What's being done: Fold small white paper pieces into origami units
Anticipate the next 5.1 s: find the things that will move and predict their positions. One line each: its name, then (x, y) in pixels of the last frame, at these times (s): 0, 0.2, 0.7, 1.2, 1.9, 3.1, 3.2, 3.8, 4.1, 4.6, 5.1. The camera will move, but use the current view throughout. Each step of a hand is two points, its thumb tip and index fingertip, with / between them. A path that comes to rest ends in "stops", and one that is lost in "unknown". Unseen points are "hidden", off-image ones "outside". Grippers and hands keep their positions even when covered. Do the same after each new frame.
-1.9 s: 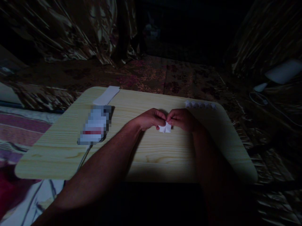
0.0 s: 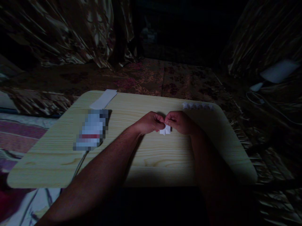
small white folded paper piece: (165, 129) (165, 129) (165, 130) (166, 130) (166, 128) (164, 116) (164, 116) (162, 115) (163, 115) stops
left hand: (164, 128)/(164, 128) (164, 128)/(165, 128) (164, 128)/(165, 128) (167, 126)/(167, 128) (168, 125)/(167, 125) (169, 118)/(164, 117) (168, 118)/(164, 118) (166, 118)/(162, 119) stops
right hand: (166, 123)/(166, 124) (166, 122)/(166, 123) (166, 122)/(165, 123) (167, 121)/(166, 121) (168, 120)/(167, 120) (170, 114)/(169, 113) (169, 114)/(169, 113) (168, 117)/(167, 113) (168, 117)/(167, 113) (169, 117)/(167, 111) (168, 116)/(168, 115)

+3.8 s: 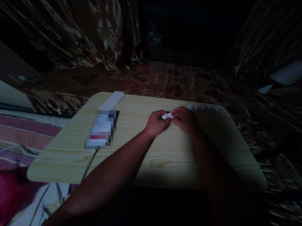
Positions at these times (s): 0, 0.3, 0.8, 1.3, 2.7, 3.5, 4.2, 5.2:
small white folded paper piece: (168, 117) (168, 117) (169, 116) (169, 115) (167, 115) (170, 115) (167, 112) (165, 111)

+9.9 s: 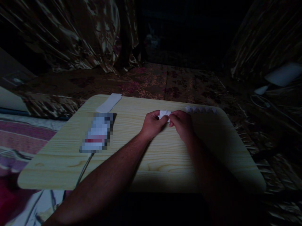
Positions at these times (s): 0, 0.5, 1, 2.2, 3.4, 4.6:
left hand: (170, 117)/(168, 117) (169, 118)/(166, 117) (169, 118)/(167, 118) (167, 117)/(163, 118) (170, 119)/(165, 122) (163, 114)/(162, 114)

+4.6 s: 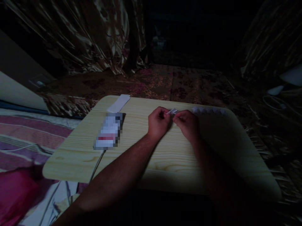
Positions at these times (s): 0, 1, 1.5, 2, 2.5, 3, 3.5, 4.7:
small white folded paper piece: (173, 112) (176, 113) (174, 119) (175, 121) (174, 121) stops
left hand: (171, 114)/(169, 114) (173, 119)/(174, 112) (175, 119)/(174, 116) (174, 119)/(174, 117) (174, 119)/(172, 117) (176, 119)/(172, 114) stops

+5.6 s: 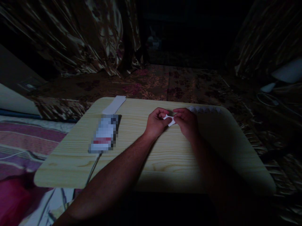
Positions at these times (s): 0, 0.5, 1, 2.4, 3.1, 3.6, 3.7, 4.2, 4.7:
left hand: (173, 119)/(168, 114) (172, 119)/(167, 113) (173, 119)/(168, 113) (174, 118)/(171, 118) (175, 120)/(171, 120) stops

